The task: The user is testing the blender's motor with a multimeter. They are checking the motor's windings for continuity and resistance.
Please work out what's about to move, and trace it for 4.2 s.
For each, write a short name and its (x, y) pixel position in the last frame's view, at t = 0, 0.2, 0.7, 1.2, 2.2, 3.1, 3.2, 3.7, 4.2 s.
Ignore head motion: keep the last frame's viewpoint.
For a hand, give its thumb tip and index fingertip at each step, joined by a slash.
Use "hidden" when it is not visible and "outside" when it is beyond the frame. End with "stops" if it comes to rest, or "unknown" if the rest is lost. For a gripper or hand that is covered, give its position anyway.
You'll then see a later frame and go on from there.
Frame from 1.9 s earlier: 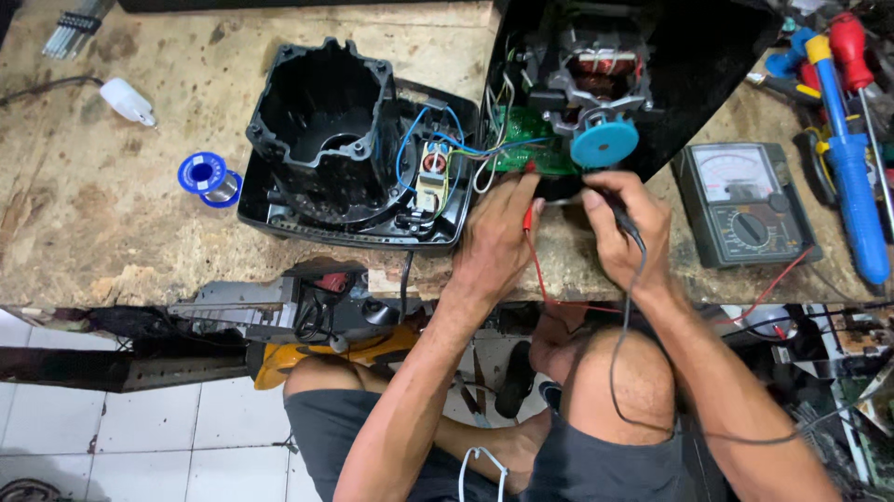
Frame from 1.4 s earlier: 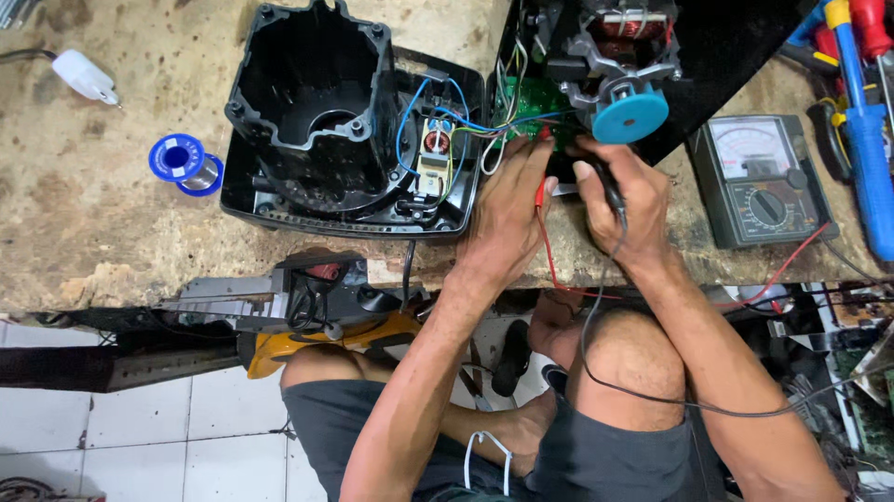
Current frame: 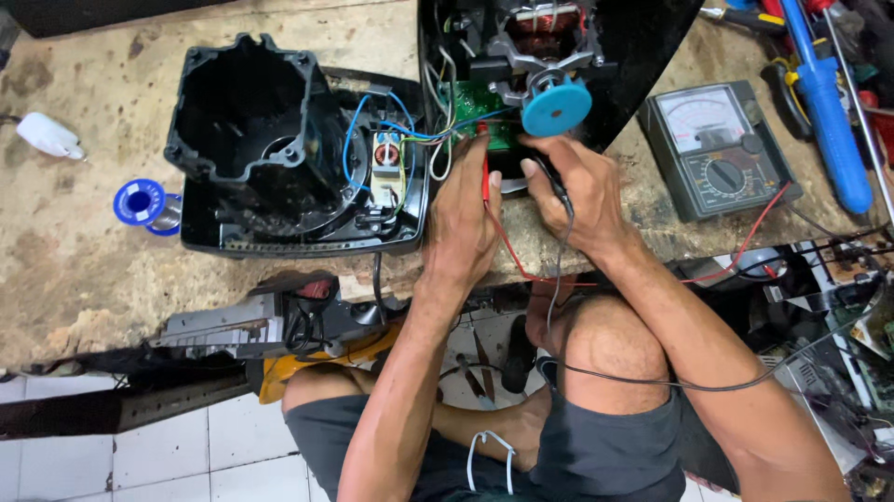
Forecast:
black multimeter probe: (550, 174) (551, 176) (573, 182) (570, 176) stops
left hand: (494, 175)/(490, 134) (498, 176)/(493, 136) (500, 179)/(500, 155) stops
right hand: (523, 164)/(519, 141) (524, 167)/(521, 143) (544, 158)/(539, 143) (540, 162)/(538, 150) (532, 164)/(529, 152) stops

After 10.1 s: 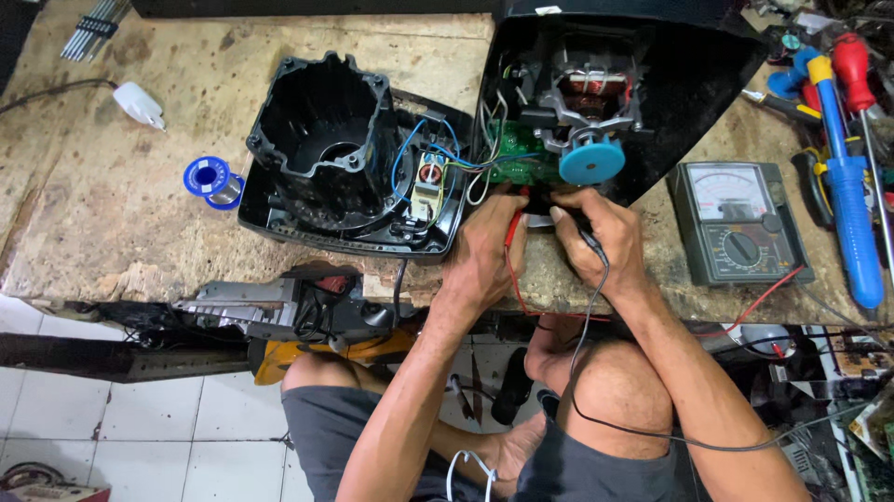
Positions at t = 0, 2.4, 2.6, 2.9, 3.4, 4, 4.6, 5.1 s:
red multimeter probe: (513, 229) (457, 397) hidden hidden hidden hidden hidden hidden
blue solder wire spool: (214, 181) (214, 181) (214, 181) (214, 175) (184, 336) (460, 429) (460, 442) (436, 461)
orange soldering iron: hidden hidden (654, 393) (566, 391) (634, 406) (540, 421) (534, 421) (577, 407)
left hand: (527, 215)/(530, 202) (421, 407)/(436, 394) (239, 306)/(230, 309) (235, 190)/(183, 164) (237, 307)/(234, 314) (512, 423)/(487, 411) (514, 449)/(492, 424) (466, 490)/(477, 445)

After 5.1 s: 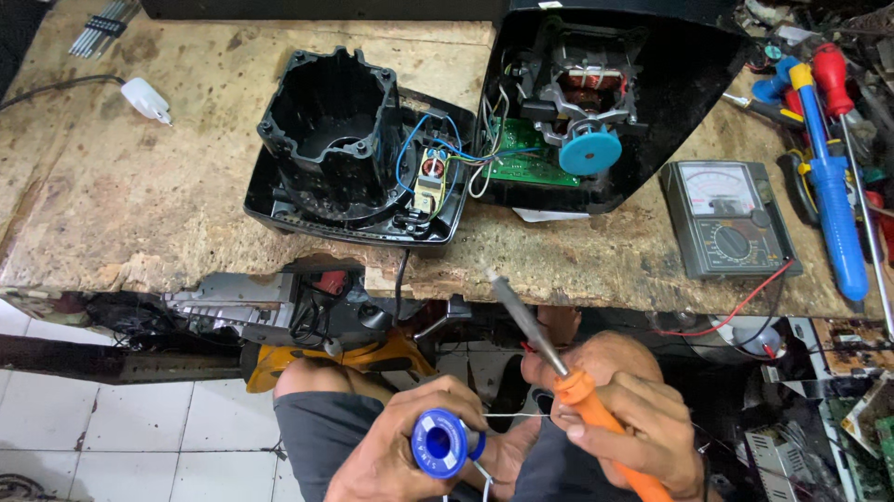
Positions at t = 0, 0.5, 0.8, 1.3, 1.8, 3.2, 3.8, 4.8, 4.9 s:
blue solder wire spool: (443, 442) (472, 300) (502, 279) (518, 257) (519, 257) (518, 252) stops
orange soldering iron: (580, 393) (718, 305) (702, 268) (645, 225) (635, 222) (646, 224) (632, 222) (632, 221) (645, 226)
left hand: (474, 468)/(482, 429) (497, 305)/(484, 268) (514, 290)/(501, 245) (522, 274)/(509, 227) (524, 272)/(512, 226) (521, 261)/(510, 217) stops
right hand: (596, 446)/(576, 433) (746, 321)/(722, 305) (731, 279)/(725, 268) (667, 230)/(666, 225) (656, 227)/(659, 225) (666, 231)/(669, 227) (648, 230)/(654, 223) (651, 230)/(658, 225) (664, 234)/(670, 229)

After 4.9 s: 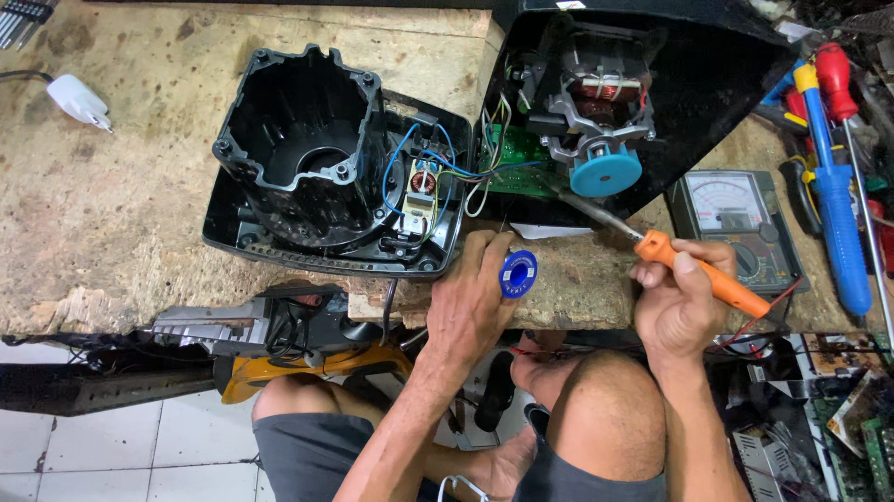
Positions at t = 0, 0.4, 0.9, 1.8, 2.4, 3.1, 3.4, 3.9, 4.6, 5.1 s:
orange soldering iron: (658, 247) (648, 246) (638, 245) (635, 245) (641, 242) (634, 240) (633, 241) (657, 247) (677, 261) (669, 251)
left hand: (523, 281)/(510, 238) (520, 284)/(509, 241) (520, 284)/(510, 245) (520, 285)/(511, 244) (519, 286)/(513, 234) (516, 286)/(513, 237) (517, 282)/(514, 237) (522, 282)/(511, 236) (530, 286)/(531, 238) (536, 279)/(537, 235)
right hand: (680, 258)/(685, 251) (668, 257)/(674, 250) (656, 255)/(660, 249) (653, 254)/(657, 248) (661, 254)/(666, 244) (652, 252)/(658, 243) (651, 253)/(656, 243) (676, 260)/(680, 252) (706, 265)/(699, 255) (696, 257)/(690, 247)

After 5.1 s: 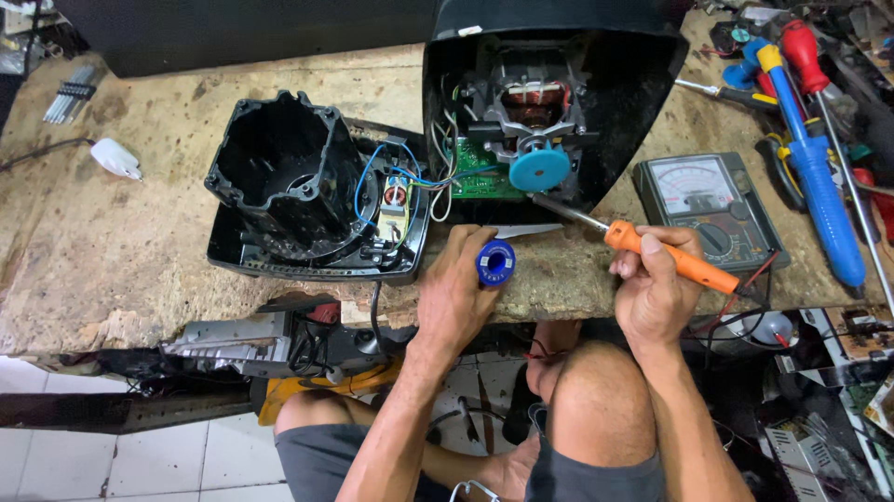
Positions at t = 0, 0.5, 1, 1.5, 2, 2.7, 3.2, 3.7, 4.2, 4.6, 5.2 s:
right hand: (650, 240)/(646, 231) (634, 240)/(638, 232) (629, 240)/(633, 234) (627, 240)/(632, 235) (644, 245)/(650, 240) (634, 241)/(640, 236) (632, 241)/(638, 236) (641, 243)/(647, 239) stops

